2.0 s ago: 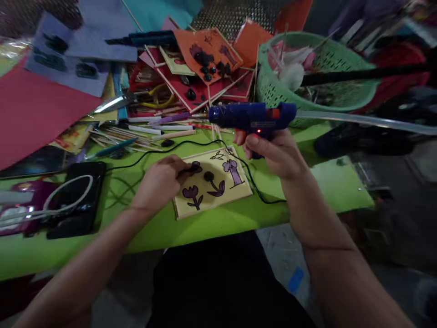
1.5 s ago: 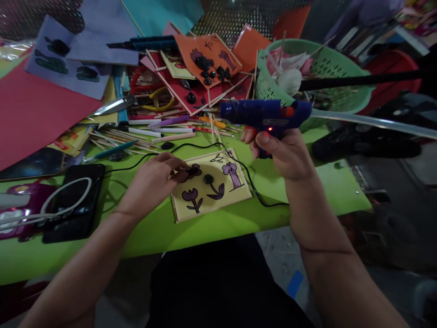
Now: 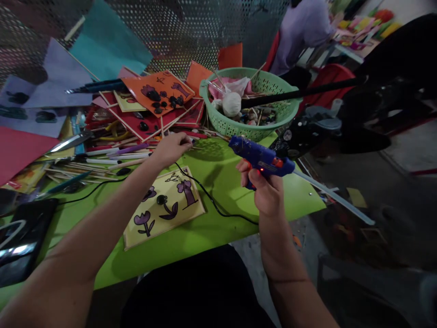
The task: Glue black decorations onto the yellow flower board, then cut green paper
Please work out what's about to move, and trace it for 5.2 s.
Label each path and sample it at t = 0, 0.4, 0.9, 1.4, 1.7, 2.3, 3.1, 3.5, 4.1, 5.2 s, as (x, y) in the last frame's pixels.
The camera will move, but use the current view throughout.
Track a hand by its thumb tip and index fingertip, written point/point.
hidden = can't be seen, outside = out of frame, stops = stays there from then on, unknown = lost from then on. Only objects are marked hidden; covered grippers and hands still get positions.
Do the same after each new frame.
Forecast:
blue hot glue gun: (262, 158) (261, 157) (261, 159) (223, 152) (190, 143) (186, 156) (209, 162) (190, 172) stops
small black decoration: (124, 171) (124, 171) (124, 171) (124, 171) (125, 172) (116, 173) (116, 177) (120, 176) (115, 180) (123, 180)
left hand: (191, 146)/(190, 147) (196, 149)/(199, 147) (235, 219)/(241, 202) (118, 176)/(126, 170) (120, 175)/(128, 172) (113, 173)/(124, 170) (115, 180)/(123, 175) (117, 181)/(128, 175) (110, 183)/(126, 172) (119, 185)/(131, 174)
right hand: (251, 170)/(243, 170) (250, 169)/(243, 169) (248, 170)/(244, 170) (218, 164)/(217, 163) (187, 156)/(191, 156) (187, 168)/(187, 169) (206, 169)/(215, 169) (198, 175)/(205, 174) (121, 183)/(118, 177) (125, 181)/(137, 186)

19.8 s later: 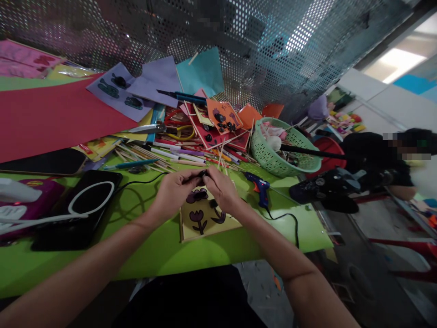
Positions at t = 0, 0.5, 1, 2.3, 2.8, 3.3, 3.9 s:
right hand: (203, 177)/(211, 183) (203, 174)/(202, 178) (204, 173)/(208, 183) (205, 176)/(206, 185) (206, 176)/(203, 185) (205, 177)/(200, 184) (203, 176)/(204, 183)

